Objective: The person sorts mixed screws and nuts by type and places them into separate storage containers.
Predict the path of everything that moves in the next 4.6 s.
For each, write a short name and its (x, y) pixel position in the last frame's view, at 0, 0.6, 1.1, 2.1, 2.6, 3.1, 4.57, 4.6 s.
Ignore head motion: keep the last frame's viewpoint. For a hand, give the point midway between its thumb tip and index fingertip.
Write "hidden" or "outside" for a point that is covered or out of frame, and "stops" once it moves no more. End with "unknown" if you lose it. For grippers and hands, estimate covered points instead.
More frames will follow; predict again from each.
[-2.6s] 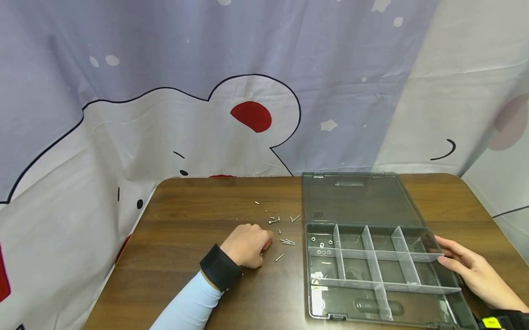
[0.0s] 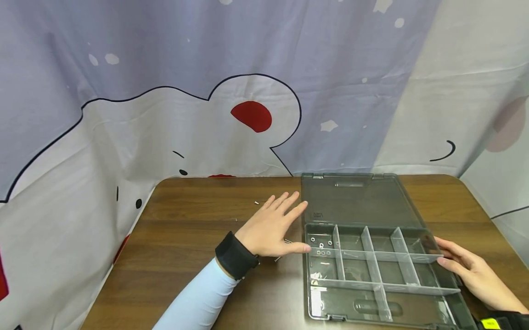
left hand: (305, 223) (282, 218) (272, 221) (269, 223) (303, 222) (342, 229) (298, 220) (294, 220)

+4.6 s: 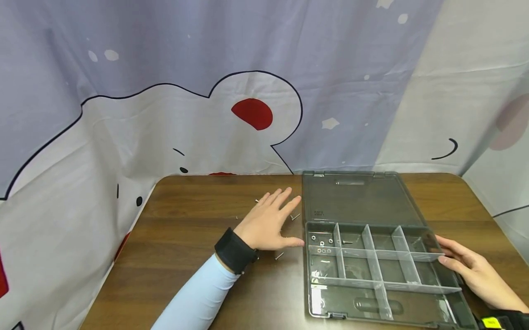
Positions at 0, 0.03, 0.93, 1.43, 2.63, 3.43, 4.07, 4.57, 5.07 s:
left hand: (299, 219) (295, 218) (244, 221) (237, 218) (237, 235) (246, 230) (301, 264) (325, 294) (334, 303)

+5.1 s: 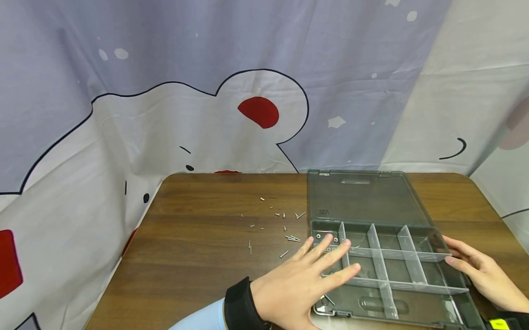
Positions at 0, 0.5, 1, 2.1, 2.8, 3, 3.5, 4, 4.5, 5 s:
long silver screw: (284, 254) (284, 254) (284, 254) (287, 253) hidden hidden hidden hidden (334, 302) (334, 302)
left hand: (339, 301) (312, 258) (295, 244) (282, 246) (302, 254) (311, 264) (329, 290) (332, 294) (338, 295) (317, 253)

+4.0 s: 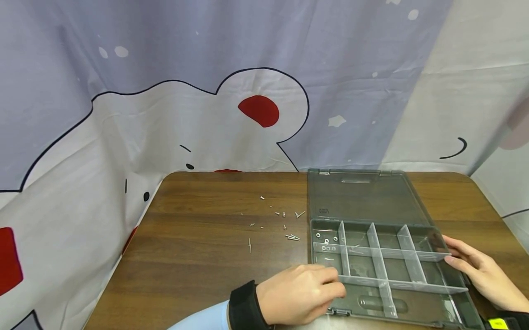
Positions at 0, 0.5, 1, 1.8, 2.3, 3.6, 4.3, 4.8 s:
long silver screw: (294, 237) (294, 237) hidden hidden hidden (321, 259) (340, 291) (350, 297)
left hand: (332, 293) (337, 293) (316, 252) (290, 237) (286, 237) (314, 254) (331, 282) (338, 288)

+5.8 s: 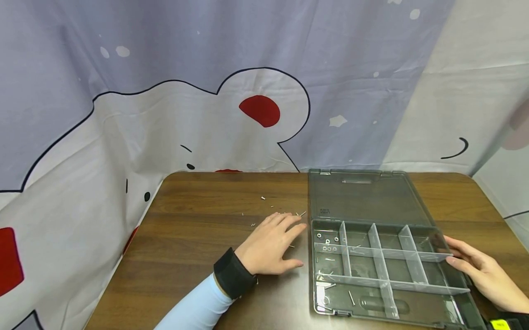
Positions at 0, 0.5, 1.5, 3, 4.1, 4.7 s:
left hand: (301, 241) (288, 242) (289, 237) (326, 282) (329, 278) (310, 247)

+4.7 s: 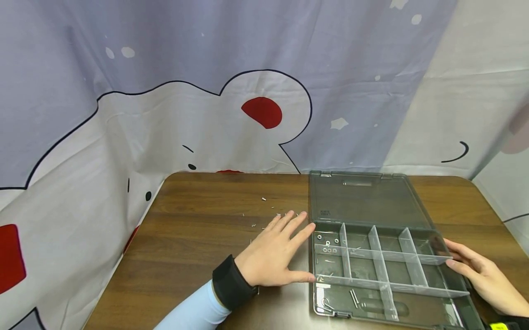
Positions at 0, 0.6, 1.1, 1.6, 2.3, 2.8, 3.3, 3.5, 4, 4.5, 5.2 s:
left hand: (311, 248) (291, 241) (284, 240) (281, 238) (282, 239) (297, 248) (315, 278) (321, 284) (326, 289) unknown

